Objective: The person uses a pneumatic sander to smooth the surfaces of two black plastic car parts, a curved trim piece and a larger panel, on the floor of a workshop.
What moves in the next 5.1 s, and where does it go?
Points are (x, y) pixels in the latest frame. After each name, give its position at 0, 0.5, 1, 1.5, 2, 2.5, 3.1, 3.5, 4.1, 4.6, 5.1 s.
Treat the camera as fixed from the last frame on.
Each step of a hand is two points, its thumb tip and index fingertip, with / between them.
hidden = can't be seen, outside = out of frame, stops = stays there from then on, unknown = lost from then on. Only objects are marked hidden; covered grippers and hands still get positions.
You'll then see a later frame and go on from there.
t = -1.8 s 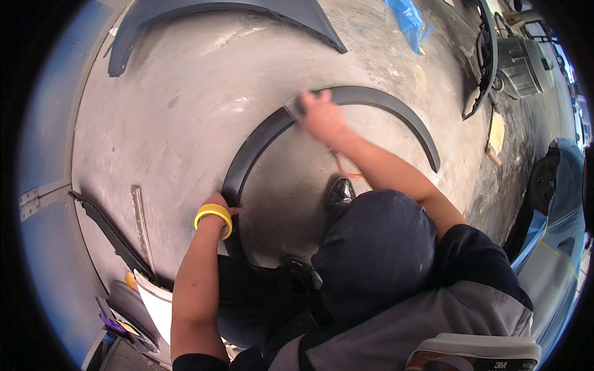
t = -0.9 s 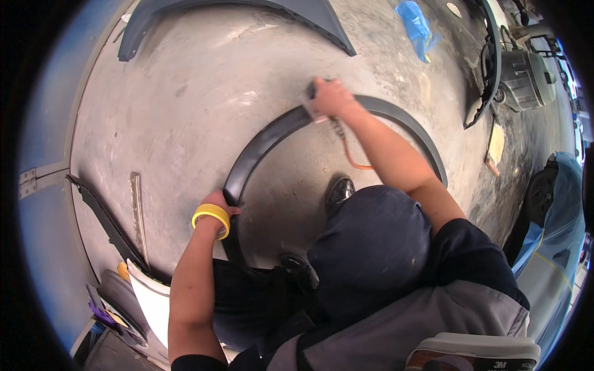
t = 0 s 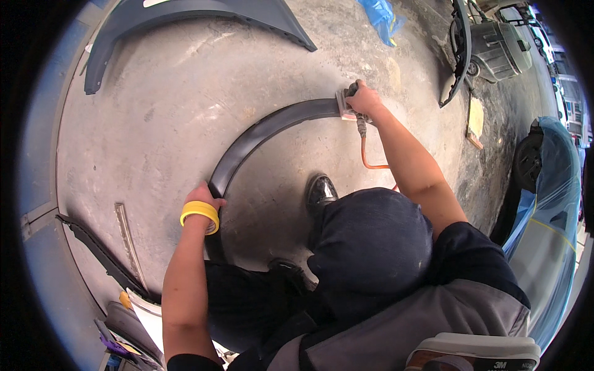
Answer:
curved black wheel arch trim: (283, 117) (277, 124) (305, 111) (275, 127) (291, 120) (287, 113) (268, 121) (265, 124) (280, 118) (296, 110) (303, 112)
pneumatic sander with orange hose: (350, 100) (298, 105) (260, 128) (292, 107) (353, 100) (310, 117) (287, 110) (282, 108) (239, 146) (347, 97) (262, 133)
left hand: (224, 202)/(207, 191) (236, 184)/(219, 175) (236, 186)/(217, 188) (245, 171)/(226, 170) (232, 212)/(215, 202) (228, 183)/(213, 174) (216, 213)/(199, 209) (211, 230)/(187, 221) (218, 246)/(200, 242) (218, 208)/(198, 198) (221, 220)/(199, 209)
right hand: (345, 99)/(355, 81) (305, 118)/(304, 99) (276, 140)/(264, 114) (296, 118)/(296, 94) (349, 99)/(360, 80) (313, 134)/(317, 105) (294, 120)/(296, 95) (289, 117)/(289, 93) (252, 153)/(240, 137) (343, 96)/(357, 76) (275, 145)/(266, 120)

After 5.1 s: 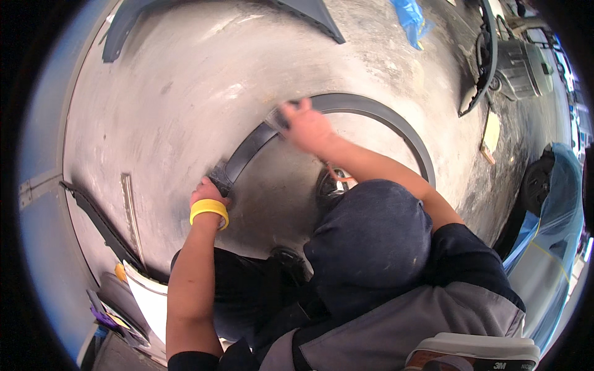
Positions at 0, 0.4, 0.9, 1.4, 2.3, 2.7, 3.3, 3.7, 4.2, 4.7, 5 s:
curved black wheel arch trim: (325, 102) (296, 113) (302, 110) (299, 112) (312, 108) (320, 106) (242, 162) (271, 140) (302, 114) (333, 105) (293, 118)
pneumatic sander with orange hose: (281, 118) (310, 95) (241, 145) (237, 176) (264, 128) (278, 127) (251, 140) (234, 158) (340, 92) (272, 123) (311, 105)
right hand: (294, 131)/(287, 105) (315, 103)/(315, 78) (254, 152)/(234, 140) (256, 185)/(232, 182) (271, 145)/(262, 116) (287, 141)/(282, 111) (255, 144)/(233, 128) (238, 160)/(213, 153) (341, 96)/(331, 76) (282, 131)/(268, 106) (313, 118)/(316, 88)

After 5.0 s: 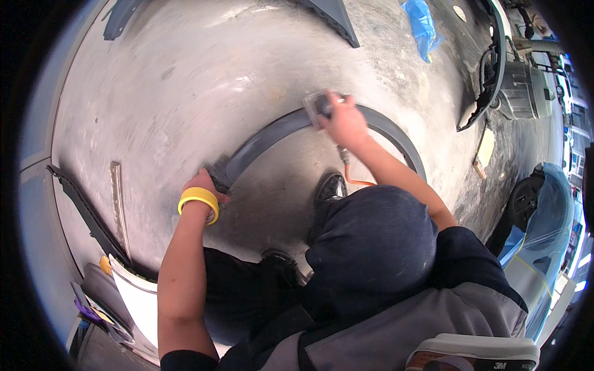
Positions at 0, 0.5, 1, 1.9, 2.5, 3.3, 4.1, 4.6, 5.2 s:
curved black wheel arch trim: (299, 119) (352, 113) (374, 119) (466, 118) hidden hidden (109, 182) (135, 203) (129, 195)
pneumatic sander with orange hose: (320, 108) (310, 126) (417, 166) (404, 195) (381, 165) (343, 130) (351, 125) (301, 141) (332, 124)
left hand: (225, 202)/(203, 180) (241, 175)/(221, 158) (261, 156)/(246, 138) (368, 83)/(348, 87) unknown
right hand: (322, 121)/(328, 90) (311, 144)/(316, 113) (413, 165)/(432, 166) (399, 196)/(415, 194) (377, 170)/(395, 161) (339, 136)/(358, 120) (350, 129)/(372, 108) (307, 155)/(312, 119) (328, 130)/(342, 105)

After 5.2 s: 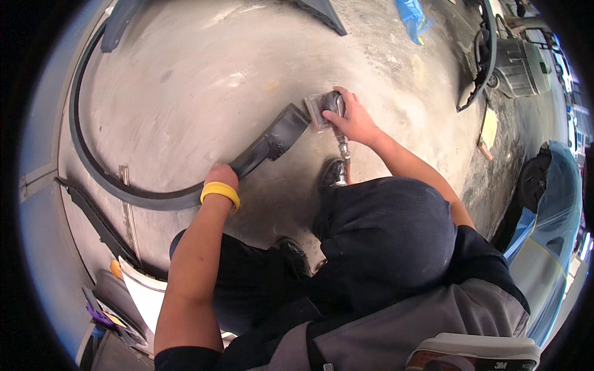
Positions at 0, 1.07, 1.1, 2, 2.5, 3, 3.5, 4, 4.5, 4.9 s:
curved black wheel arch trim: (135, 196) (145, 208) (144, 208) (140, 200) (139, 200) (143, 194) (143, 196) (144, 203) (149, 201) (152, 203)
pneumatic sander with orange hose: (326, 109) (277, 121) (280, 120) (317, 133) (309, 130) (308, 120) (303, 130) (317, 116) (322, 123) (329, 116)
left hand: (228, 175)/(223, 176) (228, 183)/(227, 179) (228, 183)/(226, 179) (229, 193)/(224, 178) (225, 193)/(221, 180) (240, 179)/(233, 159) (244, 174)/(238, 152) (258, 175)/(250, 152) (272, 171)/(264, 146) (277, 172)/(268, 144)
right hand: (322, 116)/(334, 90) (280, 132)/(280, 102) (283, 133)/(281, 104) (322, 144)/(318, 116) (315, 140)/(309, 115) (314, 135)/(312, 106) (313, 150)/(290, 139) (328, 134)/(312, 111) (335, 136)/(317, 116) (342, 131)/(326, 110)

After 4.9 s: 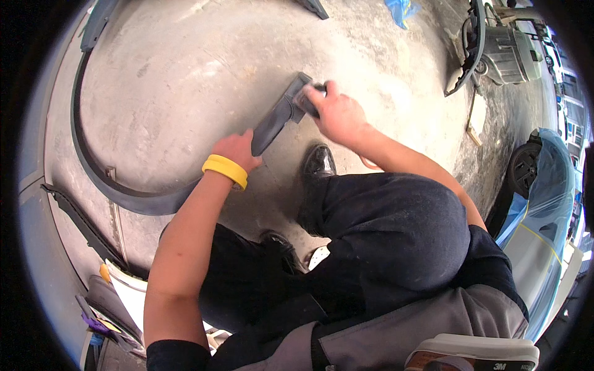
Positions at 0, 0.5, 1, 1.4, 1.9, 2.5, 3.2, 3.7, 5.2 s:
curved black wheel arch trim: (130, 200) (127, 195) (126, 194) (126, 194) (123, 192) (116, 203) (108, 212) (148, 181) (134, 191)
pneumatic sander with orange hose: (310, 99) (303, 118) (304, 114) (320, 98) (351, 93) (357, 96) (303, 83) (342, 61) (365, 71)
left hand: (258, 161)/(248, 132) (258, 155)/(246, 130) (256, 163)/(243, 144) (256, 170)/(236, 153) (181, 192)/(174, 169) (177, 209)/(164, 193) (166, 194)/(153, 173) (152, 183)/(148, 174) (164, 187)/(154, 175)
right hand: (324, 114)/(306, 93) (314, 138)/(300, 110) (310, 134)/(305, 104) (324, 110)/(324, 80) (350, 99)/(366, 78) (353, 100)/(372, 81) (307, 96)/(315, 68) (338, 72)/(356, 49) (360, 78)/(383, 61)

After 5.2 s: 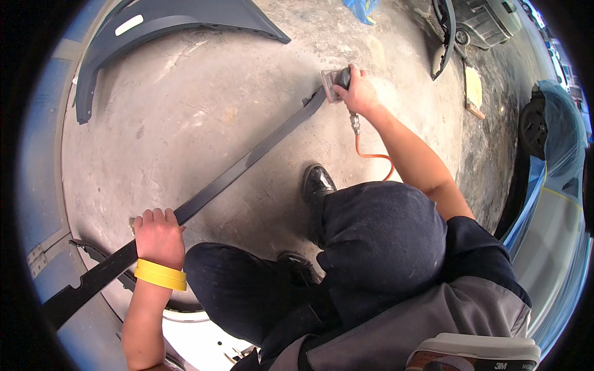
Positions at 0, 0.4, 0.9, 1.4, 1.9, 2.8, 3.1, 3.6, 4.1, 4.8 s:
curved black wheel arch trim: (153, 237) (151, 238) (156, 242) (158, 243) (166, 245) (166, 235) (187, 199) (224, 200) (239, 200) (237, 204)
pneumatic sander with orange hose: (337, 83) (260, 152) (246, 165) (242, 167) (261, 155) (336, 89) (337, 103) (344, 129) (348, 141) (347, 144)
left hand: (179, 230)/(168, 221) (181, 228)/(170, 221) (186, 228)/(175, 225) (183, 226)/(180, 225) (191, 231)/(182, 227) (194, 226)/(183, 221) (213, 192)/(199, 189) (283, 162)/(266, 159) (193, 204)/(185, 186) (174, 236)/(171, 212)
right hand: (334, 91)/(352, 67) (274, 170)/(267, 136) (264, 180)/(240, 153) (265, 181)/(233, 163) (278, 168)/(249, 148) (340, 99)/(346, 69) (337, 116)/(355, 82) (342, 143)/(358, 113) (347, 153)/(363, 125) (347, 158)/(361, 132)

